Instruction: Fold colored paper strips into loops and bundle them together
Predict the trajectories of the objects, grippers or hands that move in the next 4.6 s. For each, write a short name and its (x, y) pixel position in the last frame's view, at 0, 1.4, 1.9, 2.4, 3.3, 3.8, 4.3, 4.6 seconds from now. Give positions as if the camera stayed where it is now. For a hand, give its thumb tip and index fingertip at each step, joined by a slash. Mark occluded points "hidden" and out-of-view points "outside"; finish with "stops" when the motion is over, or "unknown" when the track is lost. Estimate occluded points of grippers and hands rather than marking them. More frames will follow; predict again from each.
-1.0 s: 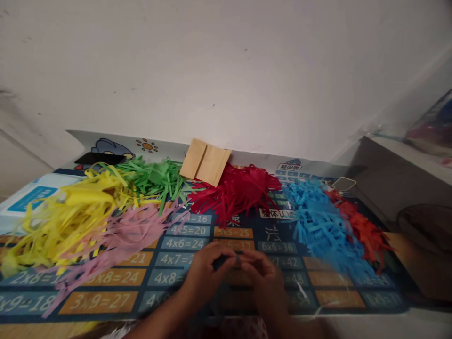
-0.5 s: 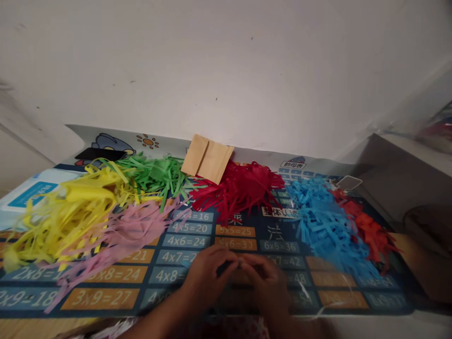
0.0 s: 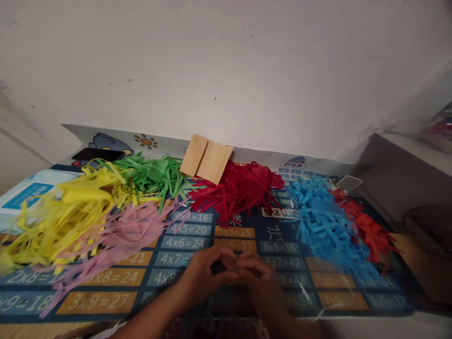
blue fringed paper tassel: (216, 301) (230, 295) (230, 311) (231, 329) (202, 284) hidden hidden hidden
red fringed paper sheet: (246, 181) (246, 181) (246, 181) (246, 181) (246, 181) (246, 181) (249, 178) (235, 185)
small white tape strip: hidden hidden (347, 271) (278, 280) hidden hidden hidden hidden
left hand: (237, 275)/(235, 264) (242, 285)/(243, 286) unknown
right hand: (237, 275)/(238, 272) (247, 287)/(243, 291) (345, 268)/(340, 270) (295, 290)/(292, 293) (239, 299)/(239, 310) unknown

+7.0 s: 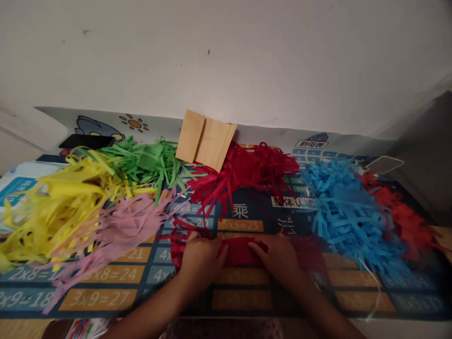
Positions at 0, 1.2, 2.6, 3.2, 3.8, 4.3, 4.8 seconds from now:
left hand: (226, 243)/(218, 253) (223, 250)/(230, 249) (235, 253)/(232, 254) (222, 253)/(225, 256) (222, 242)/(221, 246) (230, 248)/(231, 253) (221, 242)/(222, 243)
right hand: (250, 242)/(252, 245) (253, 255)/(250, 251) (258, 251)/(256, 252) (260, 253)/(260, 254) (261, 247)/(265, 250) (247, 247)/(249, 249) (255, 247)/(258, 250)

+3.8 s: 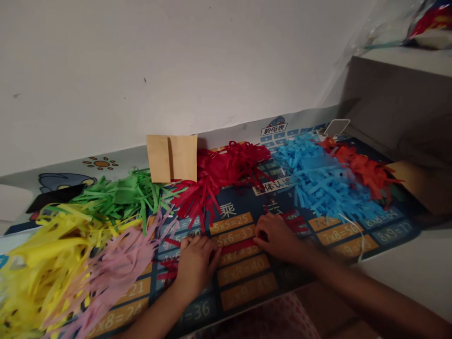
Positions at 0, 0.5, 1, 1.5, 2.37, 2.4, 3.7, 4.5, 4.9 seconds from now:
red fringed paper sheet: (237, 247) (235, 247) (234, 247) (238, 242) (234, 324) (236, 322) (235, 283) (231, 281) (237, 284)
left hand: (218, 247)/(218, 251) (227, 250)/(228, 254) (216, 248)/(218, 248) (231, 248)/(234, 249) (227, 311)/(238, 307) (228, 310)/(240, 307) (229, 281)/(236, 279) (234, 285)/(238, 284) (233, 290)/(238, 289)
right hand: (256, 238)/(259, 240) (241, 243)/(244, 244) (249, 240)/(253, 242) (246, 244)/(248, 246) (238, 308)/(242, 292) (236, 309)/(241, 291) (244, 277)/(243, 277) (246, 276)/(247, 275) (246, 283)/(243, 275)

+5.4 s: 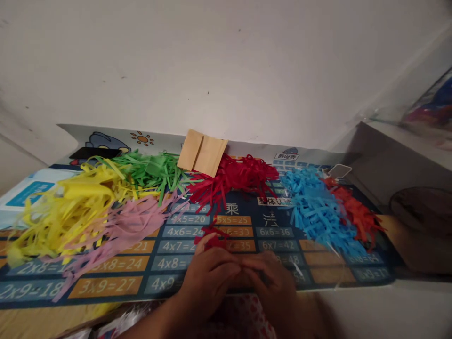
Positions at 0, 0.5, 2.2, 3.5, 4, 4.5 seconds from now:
red fringed paper sheet: (226, 252) (231, 251) (230, 286) hidden hidden hidden
pink fringed paper sheet: (129, 223) (129, 223) (129, 223) (129, 223) (176, 219) (230, 241)
left hand: (234, 267)/(243, 273) (241, 264)/(246, 270) (243, 259)/(236, 253) unknown
right hand: (247, 264)/(242, 267) (251, 264)/(247, 268) (292, 267)/(288, 274) unknown

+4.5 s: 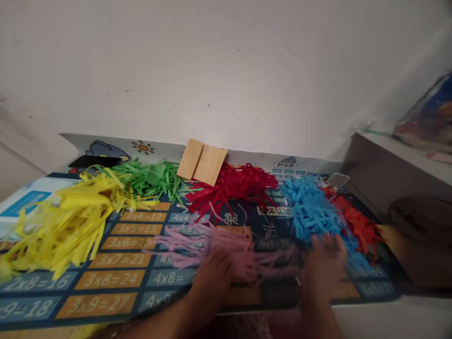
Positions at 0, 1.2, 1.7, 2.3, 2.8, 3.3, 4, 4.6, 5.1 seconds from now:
pink fringed paper sheet: (230, 252) (234, 251) (232, 248) (239, 245) (235, 241) (230, 239) stops
left hand: (231, 271)/(234, 267) (222, 269)/(226, 267) (223, 236)/(220, 238) (224, 239)/(225, 240) (229, 251)/(226, 244) (220, 244)/(224, 242) (219, 232)/(216, 238) (227, 238)/(225, 239) (217, 238)/(218, 240)

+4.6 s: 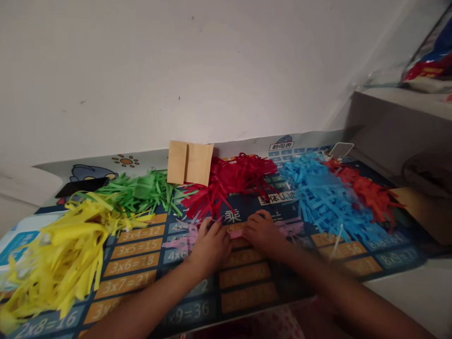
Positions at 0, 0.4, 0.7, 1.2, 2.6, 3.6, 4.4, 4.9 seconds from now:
pink fringed paper sheet: (237, 234) (236, 236) (235, 236) (238, 236) (236, 238) (248, 294) (214, 276) (224, 284)
left hand: (231, 239)/(230, 240) (220, 240)/(222, 242) (218, 236)/(219, 243) (222, 240)/(229, 241) (223, 239)/(226, 238) (231, 270)/(239, 268) (210, 245)/(213, 252) unknown
right hand: (242, 234)/(243, 236) (251, 235)/(253, 236) (251, 232)/(255, 234) (249, 235)/(248, 238) (250, 234)/(252, 234) (239, 268)/(242, 270) (280, 211)/(280, 210) (278, 221)/(277, 223)

